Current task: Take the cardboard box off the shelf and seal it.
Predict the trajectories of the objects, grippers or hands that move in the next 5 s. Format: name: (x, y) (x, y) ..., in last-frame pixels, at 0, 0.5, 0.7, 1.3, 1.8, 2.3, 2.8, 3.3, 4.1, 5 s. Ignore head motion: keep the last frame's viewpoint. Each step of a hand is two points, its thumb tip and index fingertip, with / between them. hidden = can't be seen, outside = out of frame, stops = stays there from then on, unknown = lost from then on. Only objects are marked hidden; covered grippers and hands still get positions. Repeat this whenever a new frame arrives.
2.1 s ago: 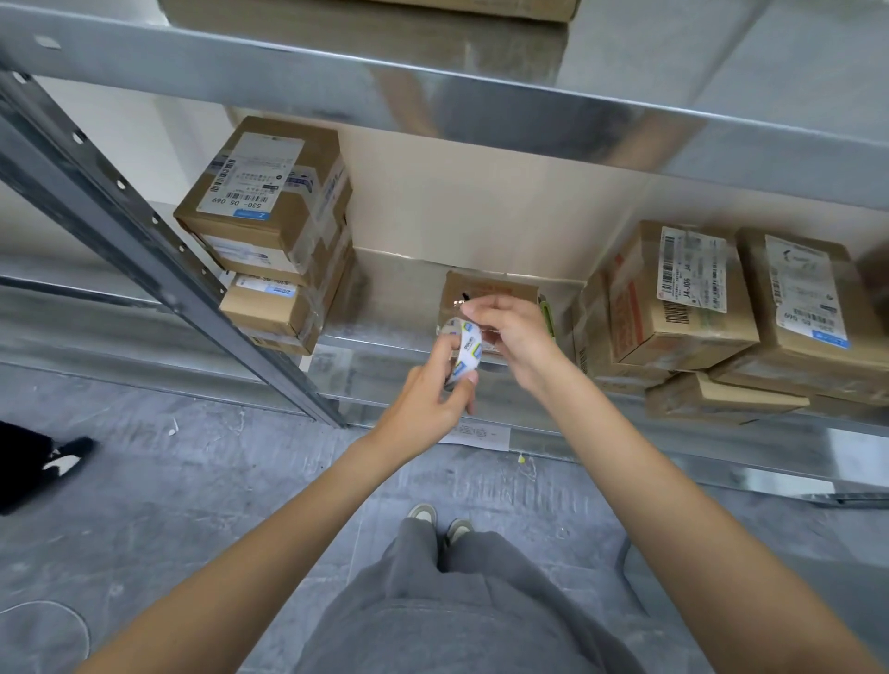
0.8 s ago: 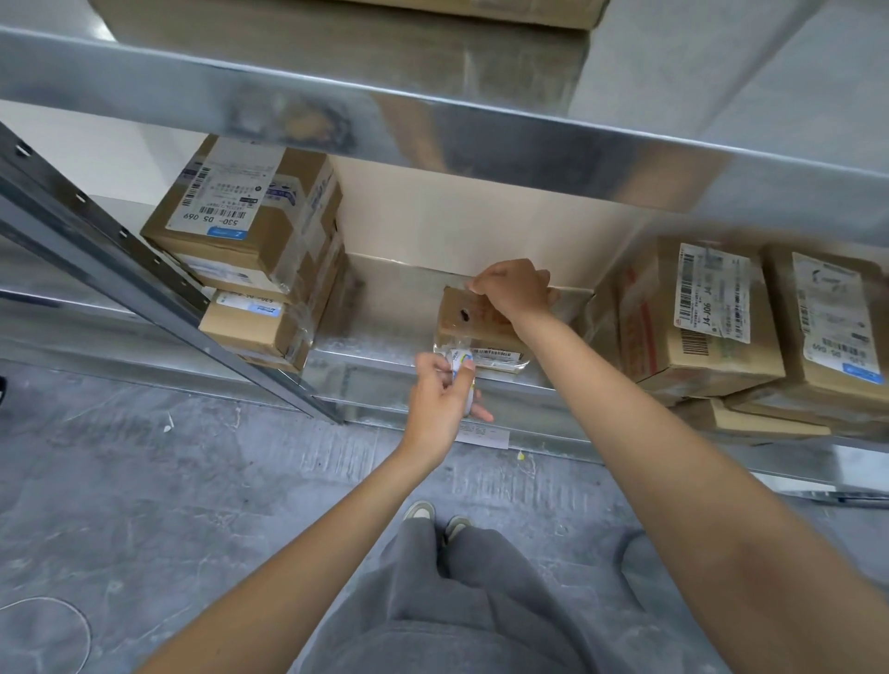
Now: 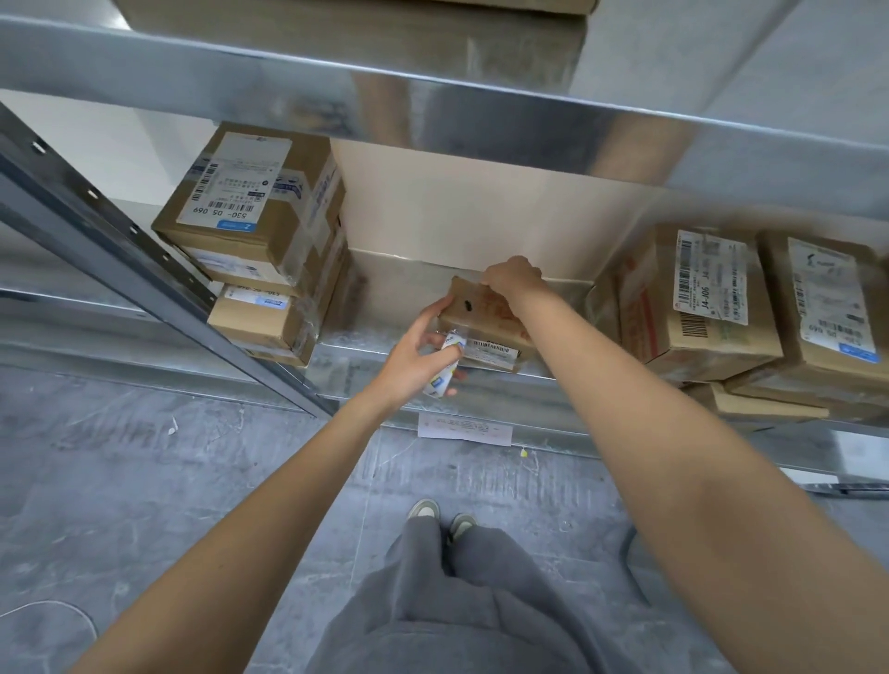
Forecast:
small cardboard box with red print: (486, 327) (475, 321) (478, 324) (460, 371) (464, 365) (460, 350) (454, 350) (455, 345) (455, 349) (504, 346)
roll of clear tape: (444, 366) (440, 362) (439, 363) (434, 314) (451, 310) (397, 333) (388, 344) (387, 344) (464, 272) (485, 284)
left hand: (462, 348)/(455, 298) (460, 345)/(457, 294) (458, 345)/(458, 293) (447, 315)/(438, 300) (427, 325)/(439, 294) (355, 338)/(377, 307) (344, 359)/(360, 328) (347, 356)/(364, 328) (458, 288)/(432, 273) (452, 290)/(466, 283)
right hand: (488, 281)/(492, 282) (474, 332)/(475, 290) (482, 341)/(465, 305) (480, 329)/(468, 298) (452, 345)/(475, 308) (457, 341)/(484, 297) (457, 339)/(485, 298) (411, 374)/(436, 315) (455, 334)/(458, 288) (502, 327)/(532, 293)

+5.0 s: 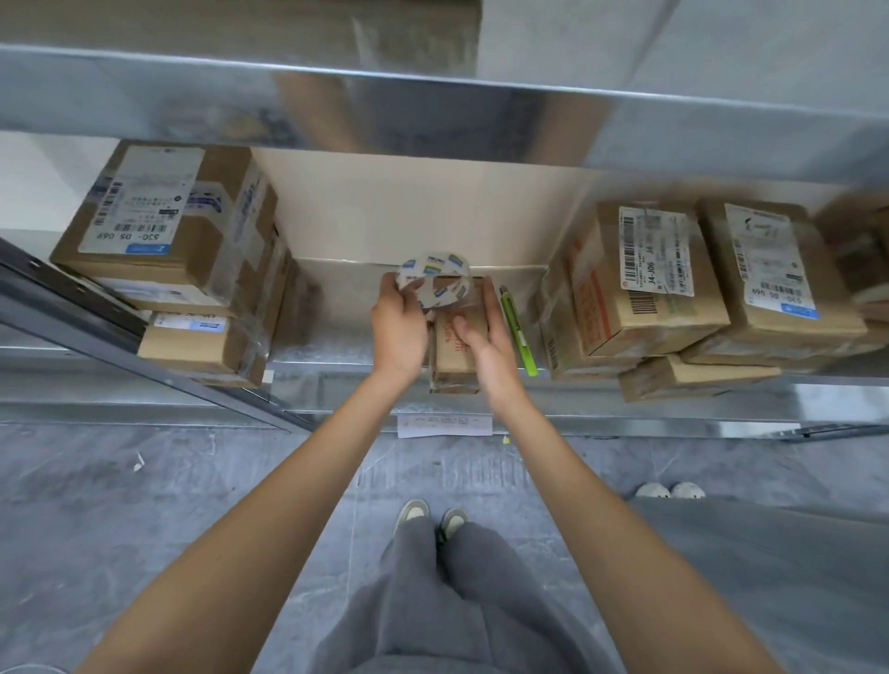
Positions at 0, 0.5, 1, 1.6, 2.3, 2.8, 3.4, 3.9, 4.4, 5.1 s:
small cardboard box with red print: (457, 345) (460, 333) (436, 348) (442, 347) (437, 341) (438, 337) (418, 342) (438, 347) stops
roll of clear tape: (435, 281) (400, 307) (421, 286) (416, 301) (365, 320) (366, 328) (416, 275) (423, 285) (419, 289) (408, 290)
left hand: (401, 291)/(415, 281) (379, 310)/(388, 307) (412, 298)/(405, 305) (384, 311)/(387, 288) (324, 337)/(338, 315) (335, 347)/(340, 322) (422, 249)/(424, 261) (446, 263)/(450, 267) (464, 272)/(441, 293) (446, 287)/(425, 305)
right hand: (457, 323)/(484, 284) (456, 316)/(486, 276) (454, 330)/(467, 287) (458, 332)/(474, 293) (457, 331)/(476, 293) (380, 366)/(415, 296) (405, 321)/(427, 285) (433, 320)/(446, 272) (438, 320)/(450, 274) (436, 323)/(452, 278)

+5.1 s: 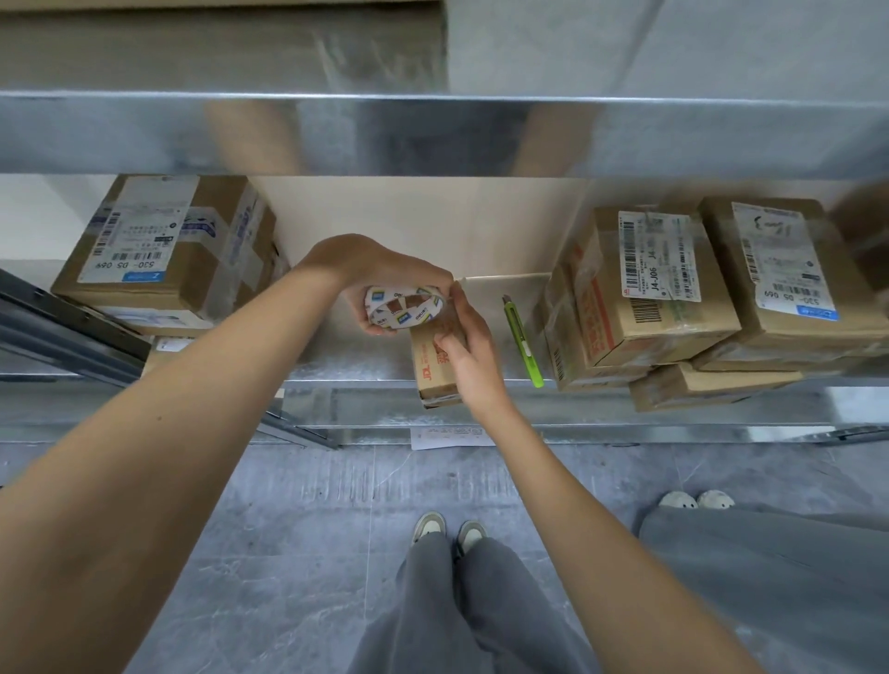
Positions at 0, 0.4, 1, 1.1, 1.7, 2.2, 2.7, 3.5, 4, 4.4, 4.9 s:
small cardboard box with red print: (439, 357) (438, 353) (443, 346) (443, 346) (443, 346) (443, 346) (443, 346) (443, 346) (443, 346) (442, 345) (439, 332)
roll of clear tape: (404, 306) (388, 312) (396, 311) (400, 309) (397, 311) (403, 309) (403, 308) (402, 309) (402, 316) (400, 324) (392, 350)
green utility knife: (522, 342) (522, 342) (522, 342) (515, 322) (492, 289) (463, 301) (457, 302) (497, 292) (472, 306) (475, 341) (475, 341)
left hand: (443, 300)/(422, 320) (427, 298)/(414, 322) (440, 293)/(427, 320) (441, 291)/(427, 319) (433, 297)/(431, 313) (442, 290)/(431, 314) (441, 287)/(432, 312) (441, 290)/(437, 313) (433, 283)/(435, 311) (424, 286)/(433, 307) (400, 315)/(409, 315)
right hand: (436, 337)/(452, 291) (435, 335)/(450, 284) (469, 313)/(496, 285) (506, 328)/(524, 304) (504, 308)/(495, 290) (486, 305)/(469, 299) (489, 314)/(481, 324) (532, 312)/(514, 297) (505, 327)/(509, 301) (421, 350)/(456, 296) (442, 333)/(436, 291)

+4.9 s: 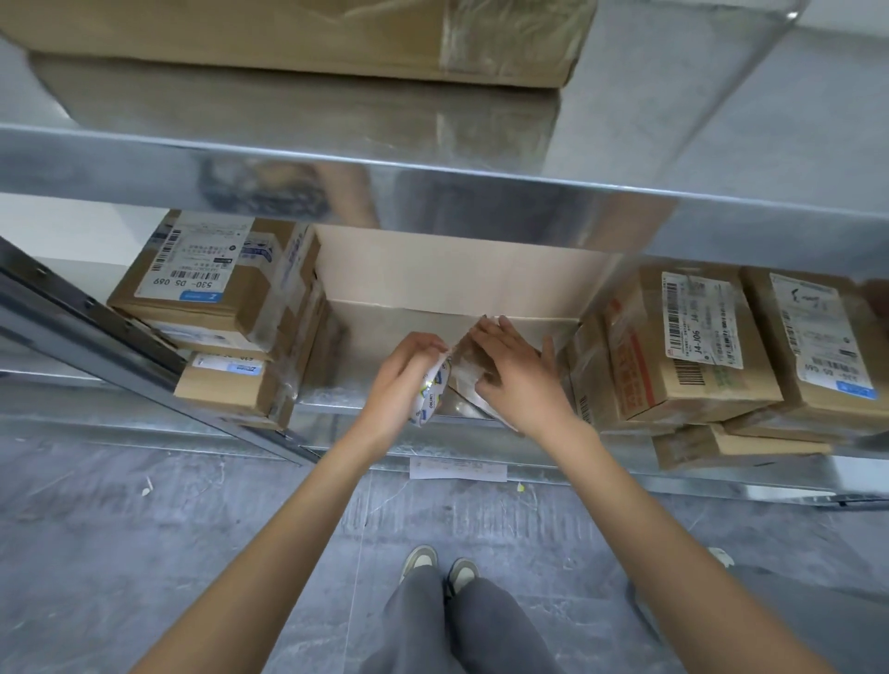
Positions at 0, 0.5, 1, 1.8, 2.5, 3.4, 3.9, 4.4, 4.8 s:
small cardboard box with red print: (489, 378) (509, 401) (509, 401) (509, 401) (509, 401) (490, 379) (491, 381) (492, 380) (462, 395)
roll of clear tape: (431, 388) (433, 394) (430, 396) (439, 364) (392, 345) (358, 360) stops
left hand: (442, 354)/(450, 354) (440, 363)/(454, 361) (437, 362)/(447, 359) (450, 365)/(441, 354) (409, 361)/(400, 352) (443, 348)/(454, 346) (445, 350)/(455, 348) (431, 340)/(452, 331) (424, 352)/(432, 357)
right hand: (476, 373)/(471, 330) (451, 346)/(449, 348) (440, 353)/(443, 352) (451, 348)/(453, 352) (464, 356)/(492, 337) (484, 399)/(498, 305) (473, 454)/(461, 372) (503, 370)/(540, 335) (472, 352)/(494, 319)

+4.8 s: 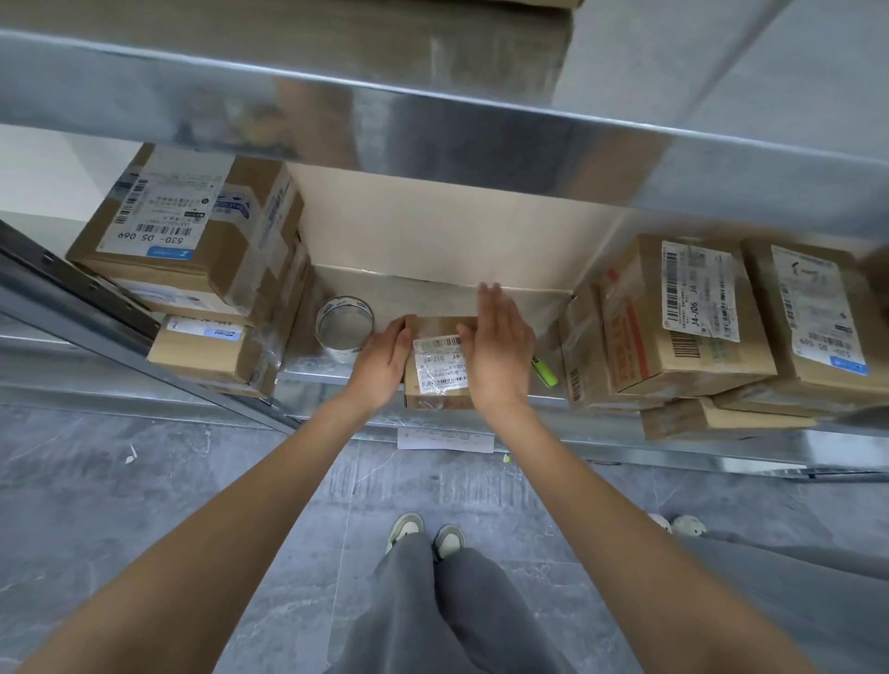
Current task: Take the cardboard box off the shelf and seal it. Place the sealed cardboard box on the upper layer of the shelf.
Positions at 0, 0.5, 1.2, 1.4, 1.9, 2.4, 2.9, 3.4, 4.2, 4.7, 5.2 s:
small cardboard box with red print: (453, 363) (454, 362) (453, 354) (451, 350) (453, 341) (461, 353) (444, 361) (455, 360) (450, 377) (478, 448) (549, 518)
left hand: (413, 321)/(421, 326) (412, 323)/(416, 333) (389, 320)/(414, 320) (394, 314)/(410, 315) (402, 318)/(408, 319) (399, 310)/(428, 320) (411, 331)/(407, 310) (410, 331)/(413, 318) (392, 352)/(402, 340) (408, 411)/(420, 392) (425, 427)/(467, 436)
right hand: (463, 322)/(486, 288) (437, 429)/(428, 380) (501, 333)/(504, 337) (494, 313)/(506, 318) (413, 375)/(422, 324) (474, 352)/(500, 307) (437, 328)/(455, 289) (416, 432)/(430, 372) (499, 360)/(498, 349) (527, 411)/(529, 386) (621, 434)/(633, 386)

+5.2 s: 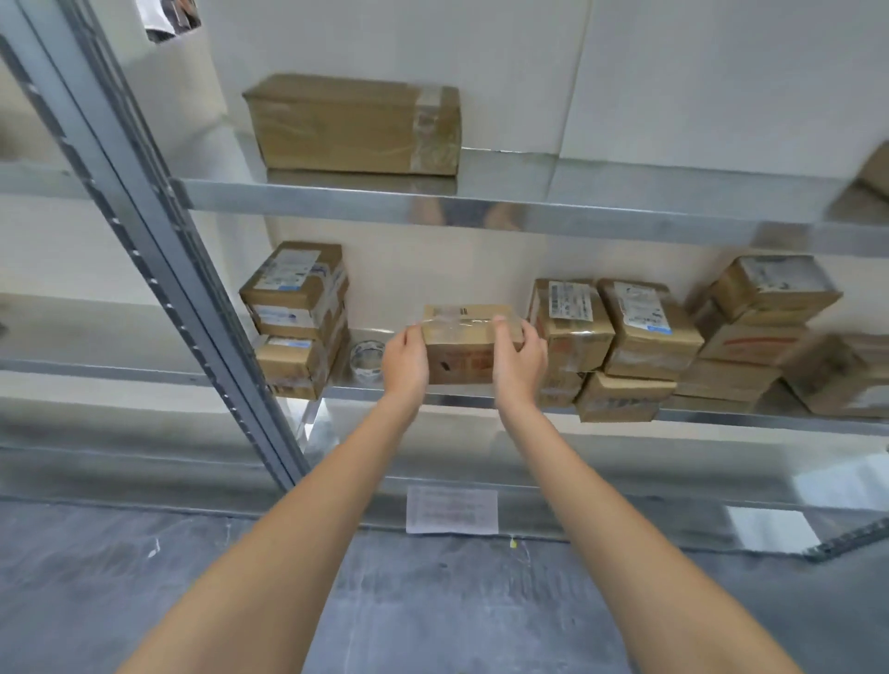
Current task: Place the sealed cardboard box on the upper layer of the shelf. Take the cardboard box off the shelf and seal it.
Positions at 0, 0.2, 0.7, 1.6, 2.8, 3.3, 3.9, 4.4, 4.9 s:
small cardboard box with red print: (465, 343) (477, 301) (508, 189) (513, 144) stops
cardboard box with white and blue label: (294, 283) (294, 283) (294, 283) (294, 283) (301, 278) (312, 290) (435, 327) (438, 353) (432, 347)
left hand: (413, 326)/(434, 338) (409, 281)/(442, 292) (418, 157)/(462, 158) (470, 163)/(462, 126) (273, 271)/(264, 265) (276, 284)/(273, 290) (402, 329)/(396, 325) (418, 359)/(409, 349) (397, 350)/(408, 338)
right hand: (498, 317)/(514, 316) (519, 270)/(533, 274) (575, 142)/(574, 165) (573, 130)/(561, 132) (302, 276)/(317, 266) (330, 272)/(326, 272) (460, 325)/(464, 315) (464, 355)/(461, 350) (460, 365)/(468, 338)

